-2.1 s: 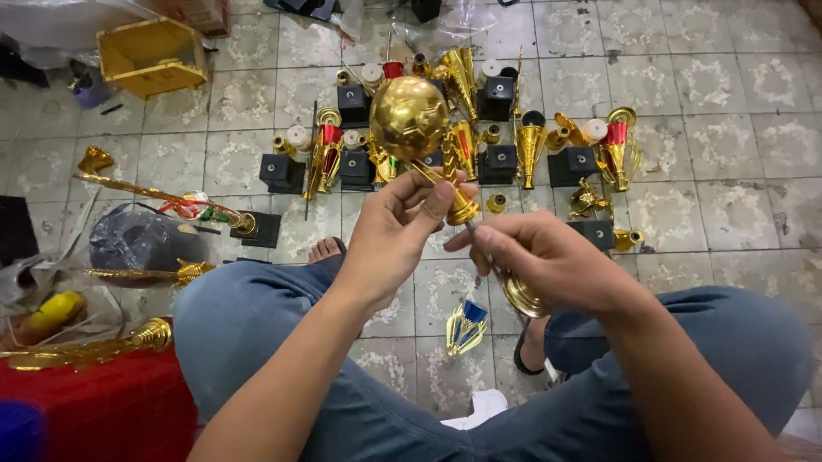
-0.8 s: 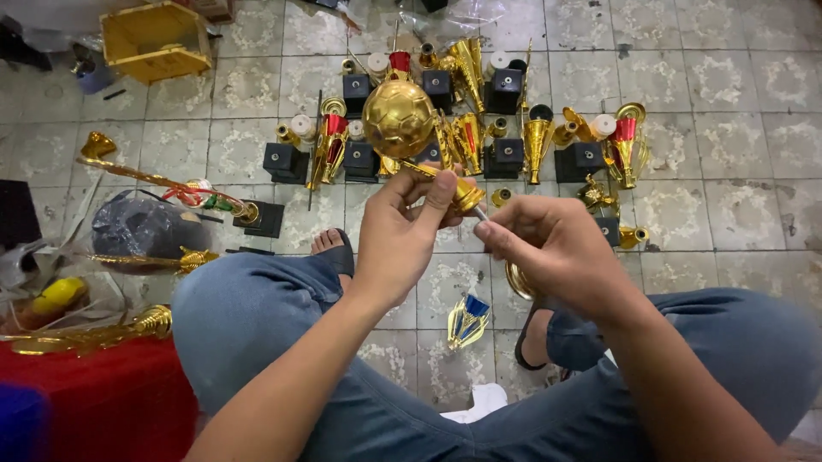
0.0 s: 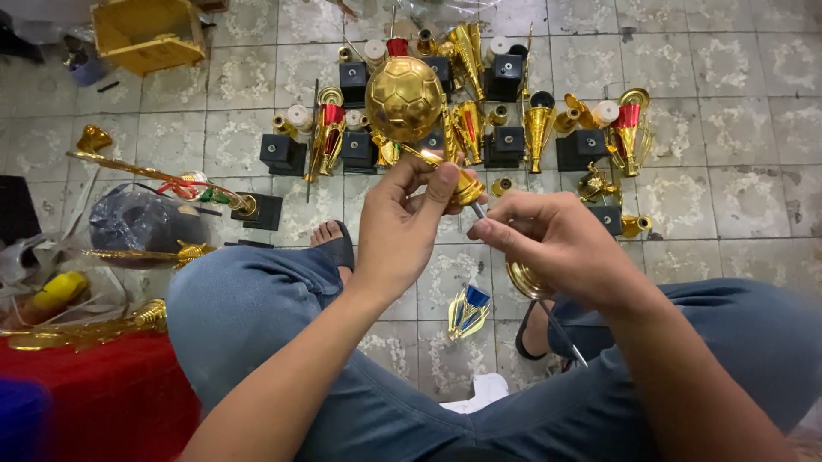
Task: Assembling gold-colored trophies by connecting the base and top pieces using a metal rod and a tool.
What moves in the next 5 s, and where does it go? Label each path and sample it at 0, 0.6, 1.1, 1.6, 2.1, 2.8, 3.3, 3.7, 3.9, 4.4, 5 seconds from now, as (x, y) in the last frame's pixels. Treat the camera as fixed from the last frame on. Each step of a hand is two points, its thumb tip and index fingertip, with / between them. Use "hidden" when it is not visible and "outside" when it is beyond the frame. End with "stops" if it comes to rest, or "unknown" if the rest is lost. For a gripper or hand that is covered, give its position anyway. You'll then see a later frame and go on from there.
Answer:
gold soccer ball trophy top: (416, 124) (423, 125) (396, 127) (390, 127) (390, 133) (436, 158) (407, 144) (392, 150) (383, 152) (388, 157) (395, 147)
round gold trophy lid: (528, 278) (525, 279) (513, 274) (509, 271) (506, 269) (521, 248) (523, 188) (490, 173) (486, 174) (486, 165) (486, 183)
long thin metal rod: (529, 284) (514, 292) (533, 283) (520, 278) (537, 279) (476, 244) (448, 201) (423, 205) (419, 203) (415, 181) (435, 195)
left hand: (453, 165)/(459, 161) (456, 169)/(454, 155) (428, 157)/(433, 150) (422, 160)/(425, 149) (425, 159)/(427, 155) (435, 158)/(465, 180) (442, 161)/(451, 157) (435, 169)/(433, 156) (430, 170)/(427, 156) (443, 173)/(438, 153) (472, 183)/(452, 151)
right hand: (482, 235)/(480, 251) (478, 240)/(471, 239) (472, 211)/(471, 248) (468, 207)/(467, 254) (468, 215)/(469, 239) (491, 186)/(511, 222) (546, 159)/(511, 154) (501, 174)/(499, 140) (499, 182)/(504, 143) (493, 186)/(504, 144) (502, 195)/(508, 157)

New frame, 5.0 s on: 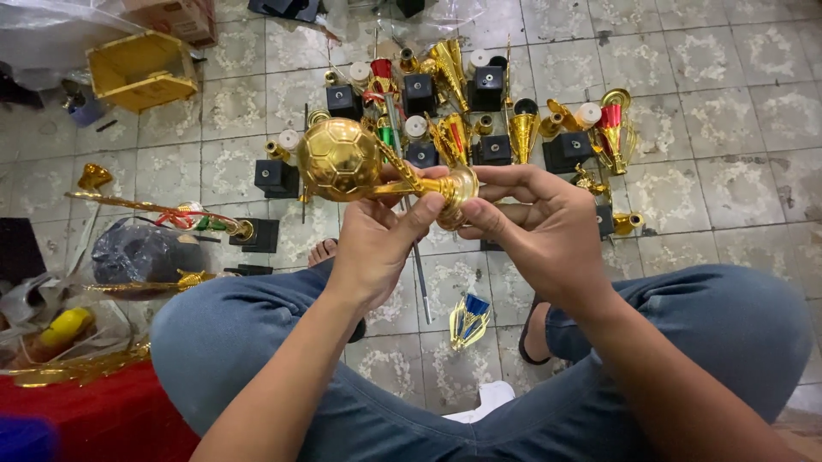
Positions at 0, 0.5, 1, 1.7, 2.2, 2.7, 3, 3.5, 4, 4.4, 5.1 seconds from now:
gold soccer ball trophy top: (367, 168) (407, 187) (484, 250) (333, 151) (354, 149) (361, 145) (359, 143) (366, 141) (376, 140) (389, 150) (400, 174)
round gold trophy lid: (457, 196) (490, 247) (485, 328) (407, 182) (434, 193) (440, 197) (441, 202) (439, 204) (441, 205) (449, 211) (448, 218)
long thin metal rod: (410, 212) (439, 244) (521, 177) (540, 237) (532, 254) (518, 282) (520, 286) (523, 295) (524, 311) (529, 325) (543, 322)
left hand: (443, 198)/(424, 168) (469, 233)/(459, 203) (481, 317)/(496, 268) (374, 171)/(389, 171) (405, 183)/(417, 177) (414, 187)/(424, 170) (409, 193)/(416, 168) (408, 191)/(418, 166) (414, 185)/(426, 172) (426, 189)/(441, 189) (436, 188)/(436, 198)
right hand: (472, 207)/(478, 170) (499, 158)/(457, 169) (571, 107)/(549, 103) (479, 204)/(478, 191) (459, 224)/(456, 204) (460, 215)/(447, 237) (463, 217)/(450, 241) (460, 217)/(446, 242) (460, 213)/(446, 244) (450, 227)/(443, 236) (467, 231)/(462, 249)

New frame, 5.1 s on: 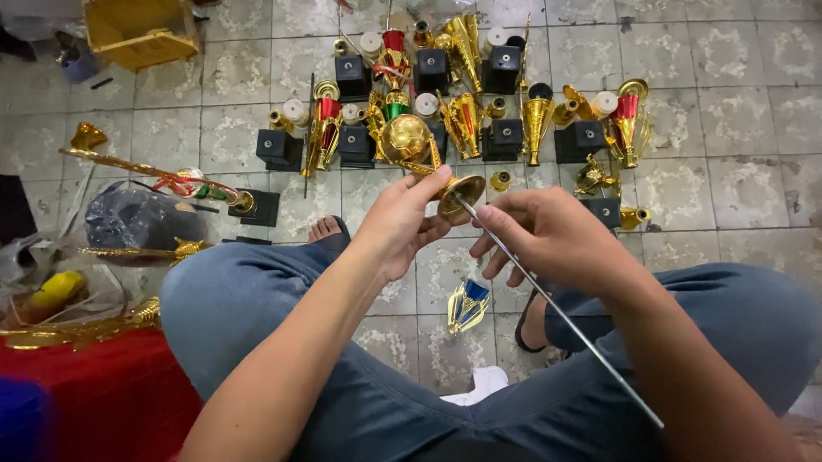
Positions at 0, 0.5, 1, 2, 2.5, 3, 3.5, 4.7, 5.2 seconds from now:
gold soccer ball trophy top: (414, 150) (412, 139) (405, 131) (410, 137) (411, 139) (407, 145) (411, 137) (419, 129) (418, 127)
round gold trophy lid: (461, 199) (463, 198) (462, 192) (461, 194) (458, 196) (460, 198) (463, 196) (474, 210) (473, 205)
long thin metal rod: (556, 308) (553, 305) (545, 294) (550, 305) (547, 312) (548, 298) (547, 304) (530, 297) (536, 303)
left hand: (451, 166)/(448, 178) (456, 165)/(453, 176) (449, 160)/(449, 166) (448, 161)/(449, 174) (448, 162)/(448, 179) (455, 166)/(452, 188) (458, 166)/(451, 189) (462, 176)/(471, 180) (464, 173)/(467, 187)
right hand: (483, 211)/(475, 230) (481, 203)/(458, 231) (472, 202)/(457, 226) (469, 201)/(461, 235) (466, 205)/(467, 237) (477, 198)/(466, 234) (473, 198)/(455, 230) (477, 230)/(462, 233) (481, 213)/(455, 231)

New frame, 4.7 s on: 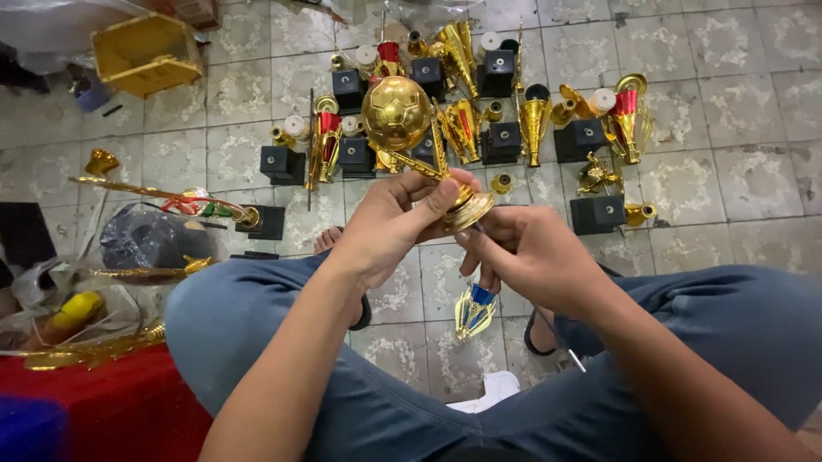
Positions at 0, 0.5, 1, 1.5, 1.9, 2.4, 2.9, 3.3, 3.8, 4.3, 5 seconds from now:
gold soccer ball trophy top: (410, 133) (409, 132) (422, 125) (420, 117) (434, 102) (456, 83) (453, 86) (454, 87) (436, 102) (414, 114) (414, 110)
round gold trophy lid: (469, 212) (468, 207) (473, 196) (473, 210) (477, 202) (492, 191) (489, 191) (493, 193) (489, 196) (481, 199) (475, 204)
long thin metal rod: (529, 298) (535, 304) (543, 316) (522, 303) (511, 296) (520, 291) (515, 291) (524, 290) (529, 290) (520, 286) (523, 292)
left hand: (454, 178)/(466, 182) (456, 176)/(462, 189) (459, 176)/(467, 182) (456, 196)/(467, 179) (454, 194)/(465, 161) (477, 228)/(452, 130) (471, 218)/(461, 147) (470, 216)/(465, 151) (474, 227)/(465, 157) (486, 198)/(498, 163) (436, 168)/(490, 169)
right hand: (473, 232)/(459, 235) (476, 215)/(451, 234) (471, 217)/(463, 231) (477, 218)/(463, 245) (487, 203)/(463, 243) (507, 205)/(485, 225) (503, 205)/(479, 221) (492, 210)/(471, 199) (488, 220)/(471, 221) (481, 225)/(472, 249) (475, 225)/(461, 240)

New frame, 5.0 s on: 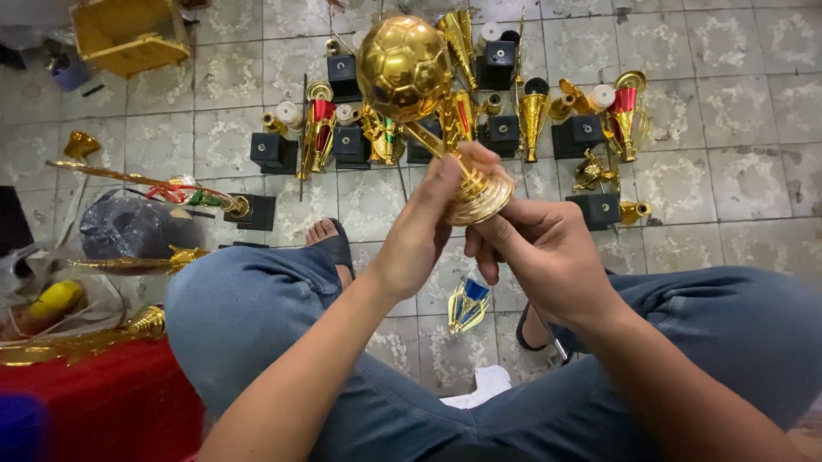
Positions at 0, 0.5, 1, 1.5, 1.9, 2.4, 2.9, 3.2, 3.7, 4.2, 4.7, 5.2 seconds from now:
gold soccer ball trophy top: (421, 101) (423, 104) (438, 97) (424, 98) (414, 104) (428, 95) (418, 98) (428, 93) (376, 145) (373, 144) (372, 148) (357, 150)
round gold trophy lid: (480, 200) (483, 202) (482, 202) (473, 193) (475, 190) (475, 187) (474, 189) (471, 192) (452, 222) (443, 233) (438, 235) (431, 239)
long thin metal rod: (527, 290) (528, 294) (517, 310) (520, 294) (529, 284) (520, 291) (526, 279) (518, 305) (510, 299) (508, 324) (502, 322) (489, 320)
left hand: (443, 162)/(496, 165) (448, 154)/(496, 171) (463, 158)/(502, 179) (450, 154)/(493, 169) (449, 147)/(489, 161) (452, 148)/(501, 174) (448, 150)/(481, 159) (447, 147)/(488, 155) (406, 141)/(459, 195) (388, 139)/(450, 209) (409, 144)/(455, 206) (378, 140)/(453, 197)
right hand: (479, 221)/(465, 236) (485, 203)/(465, 236) (495, 201)/(472, 233) (478, 204)/(465, 231) (476, 201)/(461, 216) (484, 189)/(464, 216) (493, 191)/(472, 222) (487, 195)/(466, 228) (455, 234)/(444, 248) (447, 244)/(437, 258) (446, 245)/(443, 279) (436, 254)/(434, 280)

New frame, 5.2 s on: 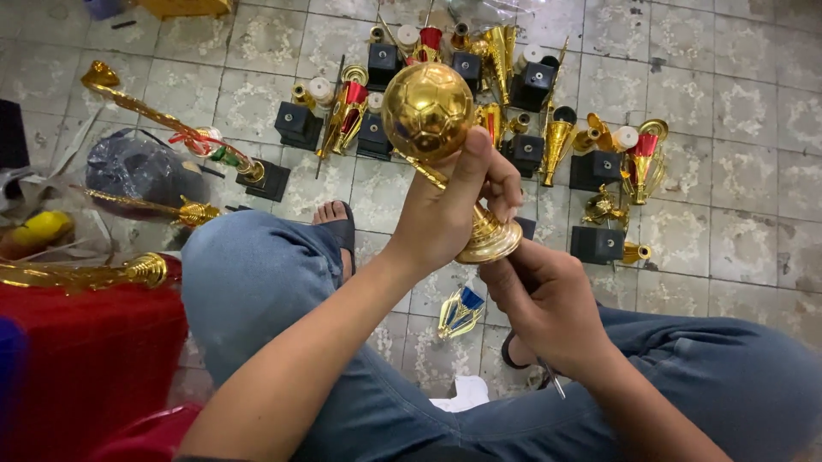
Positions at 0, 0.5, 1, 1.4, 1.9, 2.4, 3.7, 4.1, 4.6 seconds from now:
gold soccer ball trophy top: (441, 141) (457, 143) (471, 157) (470, 162) (450, 153) (442, 150) (438, 153) (440, 154) (434, 146)
round gold trophy lid: (489, 243) (480, 250) (487, 270) (483, 269) (482, 251) (481, 246) (494, 233) (492, 241) (486, 237)
long thin metal rod: (529, 331) (497, 341) (496, 362) (491, 360) (510, 344) (517, 350) hidden (544, 332) (531, 322)
left hand: (472, 135)/(520, 206) (486, 146)/(514, 187) (503, 160)/(508, 212) (504, 165)/(500, 219) (483, 152)/(476, 210) (474, 143)/(476, 208) (467, 139)/(502, 198) (476, 142)/(515, 216) (470, 141)/(498, 203)
right hand: (488, 257)/(475, 282) (504, 276)/(499, 248) (514, 269)/(509, 253) (508, 270)/(506, 256) (501, 267)/(490, 252) (484, 263)/(464, 282) (492, 255)/(488, 255) (490, 266)/(481, 260) (499, 265)/(515, 229)

